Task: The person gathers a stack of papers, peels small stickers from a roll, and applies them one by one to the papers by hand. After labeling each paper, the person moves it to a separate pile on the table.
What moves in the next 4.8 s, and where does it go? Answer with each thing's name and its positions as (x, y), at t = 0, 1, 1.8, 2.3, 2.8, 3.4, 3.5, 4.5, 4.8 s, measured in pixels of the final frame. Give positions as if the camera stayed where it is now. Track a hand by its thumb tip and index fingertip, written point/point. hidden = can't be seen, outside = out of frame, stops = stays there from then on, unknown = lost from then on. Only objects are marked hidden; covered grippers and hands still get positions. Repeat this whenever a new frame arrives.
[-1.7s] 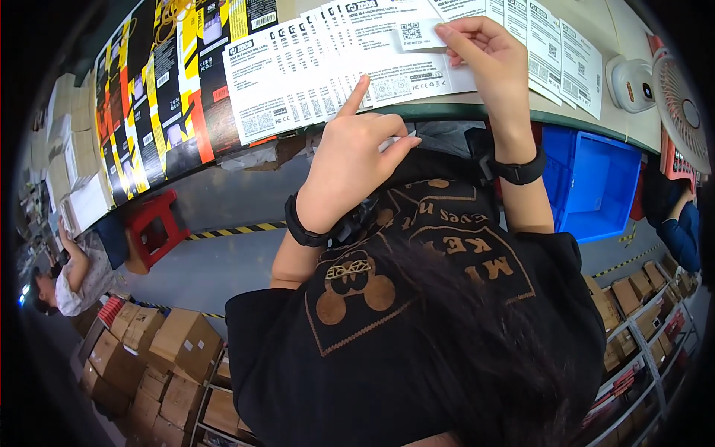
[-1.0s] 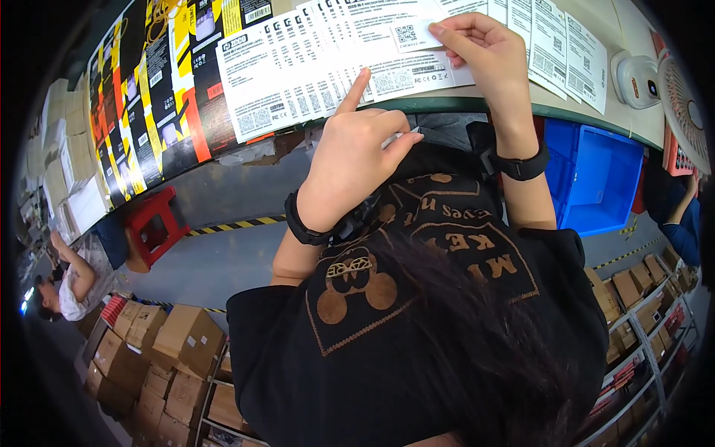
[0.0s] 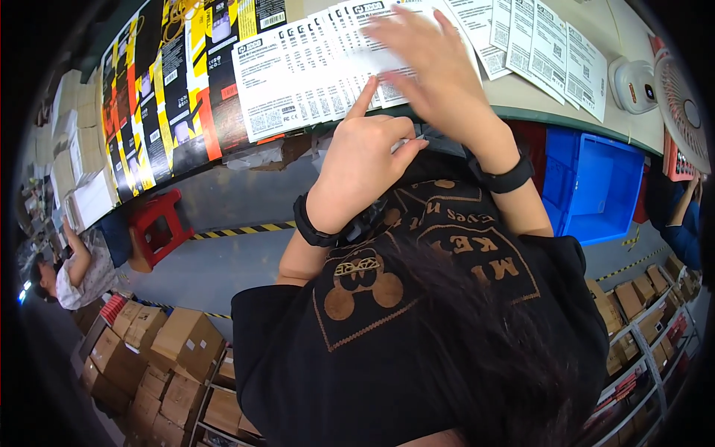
strip of QR stickers: (402, 143) (397, 178) (402, 173) (433, 172) (425, 145) (402, 113) (401, 112) (402, 155) (401, 156)
white QR sticker: hidden hidden (454, 53) (482, 45) (473, 4) hidden hidden hidden (413, 49)
white QR sticker: hidden hidden (438, 158) (435, 141) (438, 53) (407, 35) (406, 35) hidden hidden
white printed paper card: (422, 47) (459, 71) (459, 71) (459, 71) (459, 71) (459, 71) (459, 71) hidden hidden
white printed paper card: hidden (399, 47) (399, 47) (399, 47) (399, 47) (399, 47) (399, 47) (451, 58) (455, 91)
left hand: (420, 139)/(405, 140) (432, 177)/(417, 177) (423, 177)/(407, 155) (437, 152)/(425, 130) (434, 137)/(415, 136) (412, 109)/(396, 106) (411, 108)/(396, 105) (409, 147)/(390, 152) (409, 148)/(390, 151)
right hand: (407, 49)/(415, 33) (476, 138)/(460, 98) (454, 183)/(460, 84) (462, 144)/(497, 64) (460, 51)/(480, 4) (421, 31)/outside (416, 30)/outside (441, 81)/(441, 42) (427, 45)/(432, 47)

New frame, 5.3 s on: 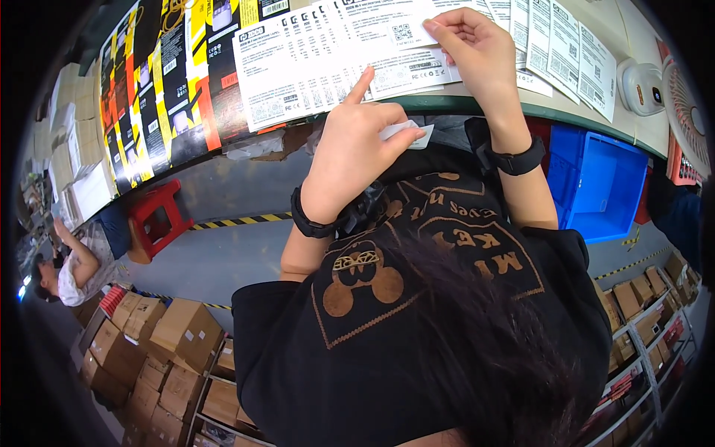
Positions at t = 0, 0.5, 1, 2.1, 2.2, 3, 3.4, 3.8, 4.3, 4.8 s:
strip of QR stickers: (409, 133) (408, 130) (409, 151) (400, 147) (415, 144) (417, 157) (416, 134) (421, 152) (418, 142) (420, 129)
white QR sticker: hidden hidden hidden (434, 133) (469, 102) (494, 57) (500, 29) hidden hidden hidden
white QR sticker: hidden hidden hidden hidden hidden (431, 130) (435, 98) (431, 63) (426, 29) (417, 31)
white printed paper card: (400, 44) (400, 44) (426, 55) (475, 62) (475, 62) hidden hidden hidden hidden hidden
left hand: (418, 125)/(400, 127) (418, 122)/(401, 124) (421, 146)/(401, 146) (424, 148)/(411, 144) (426, 150)/(413, 142) (413, 128)/(419, 107) (422, 122)/(415, 110) (434, 139)/(412, 140) (430, 131)/(408, 134) (433, 122)/(409, 123)
right hand: (428, 28)/(431, 33) (419, 29)/(431, 32) (393, 62)/(400, 28) (459, 123)/(446, 107) (476, 114)/(465, 94) (455, 153)/(545, 102) (464, 105)/(504, 33) (419, 58)/outside (440, 32)/outside (428, 24)/outside

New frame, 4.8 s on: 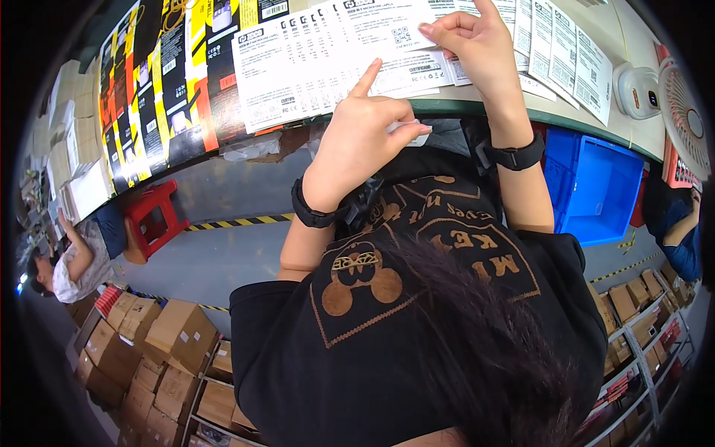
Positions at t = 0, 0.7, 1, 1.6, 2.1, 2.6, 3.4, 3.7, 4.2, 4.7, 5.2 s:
strip of QR stickers: (412, 133) (413, 137) (413, 141) (420, 143) (408, 169) (398, 168) (404, 160) (402, 162) (401, 157) (404, 159) (406, 161)
white printed paper card: (392, 45) (392, 45) (392, 45) (392, 45) (400, 51) (448, 46) (454, 68) stops
left hand: (425, 126)/(401, 127) (428, 126)/(404, 126) (429, 130)/(406, 128) (435, 132)/(412, 130) (421, 150)/(397, 153) (410, 151)/(389, 154) (417, 144)/(393, 148) (416, 143)/(391, 147) (414, 139)/(391, 142) unknown
right hand: (422, 29)/outside (423, 32)/outside (426, 35)/outside (420, 39)/outside (418, 29)/outside (434, 55)/(439, 18) (425, 20)/(426, 18) (425, 25)/(425, 23) (423, 23)/(423, 21) (413, 27)/(433, 10) (416, 21)/(444, 1)

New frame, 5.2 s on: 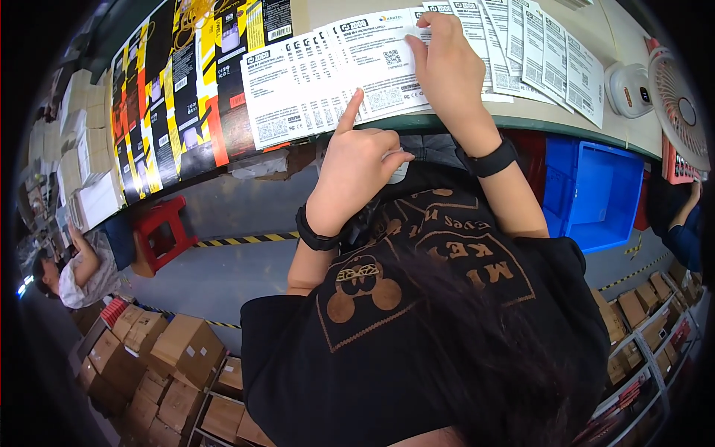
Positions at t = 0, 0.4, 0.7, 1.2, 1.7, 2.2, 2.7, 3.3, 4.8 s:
strip of QR stickers: (398, 170) (386, 185) (381, 198) (373, 218) (379, 218) (349, 189) (348, 179) (337, 170) (369, 135)
white QR sticker: (399, 57) (390, 65) (390, 69) hidden hidden hidden hidden hidden hidden
white QR sticker: hidden hidden hidden hidden hidden (345, 154) (397, 65) (330, 43) outside
white QR sticker: hidden hidden hidden hidden hidden hidden hidden (330, 139) (365, 39)
white printed paper card: (384, 63) (377, 69) (377, 76) (346, 96) (371, 46) (371, 46) (371, 46) (371, 46) hidden
left hand: (409, 154)/(388, 156) (401, 168)/(378, 170) unknown
right hand: (402, 45)/(425, 25) (400, 74)/(417, 48) (413, 81)/(428, 57) (340, 131)/(317, 88) (392, 131)/(386, 88) (373, 162)/(371, 145) (404, 90)/(406, 44) (361, 143)/(356, 55) (377, 31)/outside

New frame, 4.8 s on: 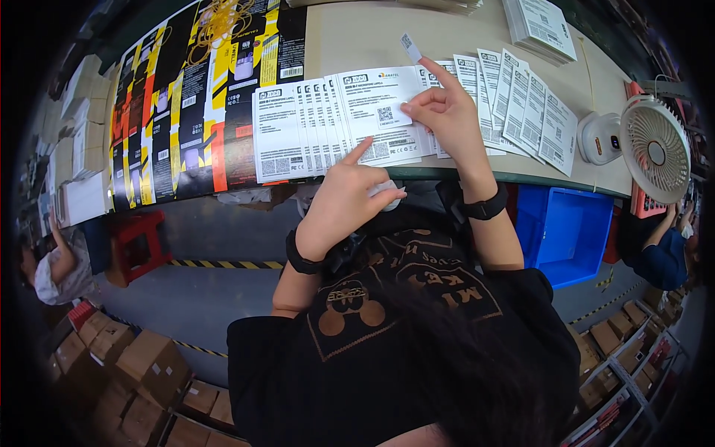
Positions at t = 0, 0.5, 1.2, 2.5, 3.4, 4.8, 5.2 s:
strip of QR stickers: (388, 196) (400, 195) (402, 224) hidden (405, 205) (408, 205) (410, 200)
white QR sticker: (411, 48) (419, 52) hidden (367, 96) (424, 108) (422, 108) (419, 114)
white QR sticker: (392, 114) (402, 113) (405, 133) hidden hidden hidden hidden
white printed paper card: (380, 114) (380, 114) (386, 123) (474, 97) stops
white printed paper card: hidden hidden hidden (393, 129) (406, 117) stops
left hand: (401, 193)/(381, 189) (413, 193)/(391, 188) (417, 220)/(393, 218) (400, 228)/(386, 224) (413, 210)/(396, 212) (415, 212)/(396, 211) (417, 206)/(400, 206)
right hand: (403, 110)/(416, 62) (408, 111)/(425, 63) (414, 134)/(426, 84) (373, 178)/(367, 121) (433, 111)/(438, 101) (434, 106)/(438, 93) (430, 108)/(431, 108)

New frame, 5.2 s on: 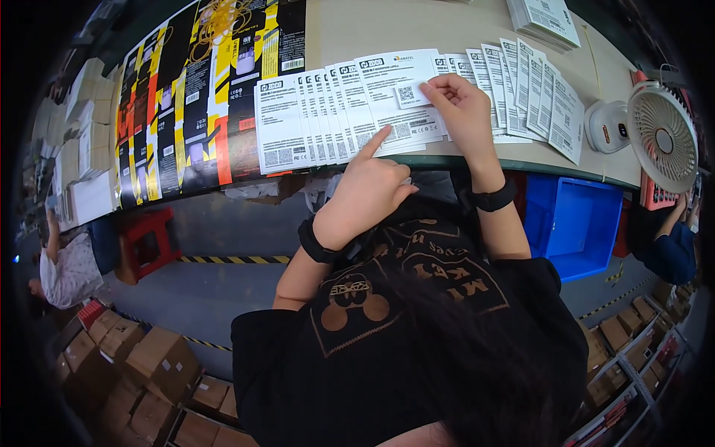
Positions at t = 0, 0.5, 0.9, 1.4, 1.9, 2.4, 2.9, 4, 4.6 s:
strip of QR stickers: (407, 181) (409, 178) (413, 181) (397, 199) (390, 206) (370, 200) (363, 195) (347, 193) (359, 171)
white QR sticker: hidden hidden hidden hidden hidden (376, 179) (383, 172) (383, 82) (433, 59)
white QR sticker: hidden hidden hidden hidden hidden hidden hidden (364, 160) (400, 109)
white printed paper card: (401, 99) (401, 99) (401, 99) (404, 112) (422, 100) (410, 82) stops
left hand: (414, 187)/(397, 188) (415, 184)/(400, 184) (420, 186)/(404, 187) (405, 204)/(387, 204) (395, 214)/(381, 209) (368, 178)/(362, 156) (382, 193)/(370, 183) (379, 167)/(360, 157) (372, 178)/(363, 159)
right hand: (423, 88)/(424, 89) (423, 87)/(425, 89) (407, 97)/(435, 87) (435, 99)/(439, 83) (412, 154)/(416, 111) (382, 191)/(387, 183) (395, 169)/(397, 156) (383, 158)/(400, 97) (417, 104)/(448, 62)

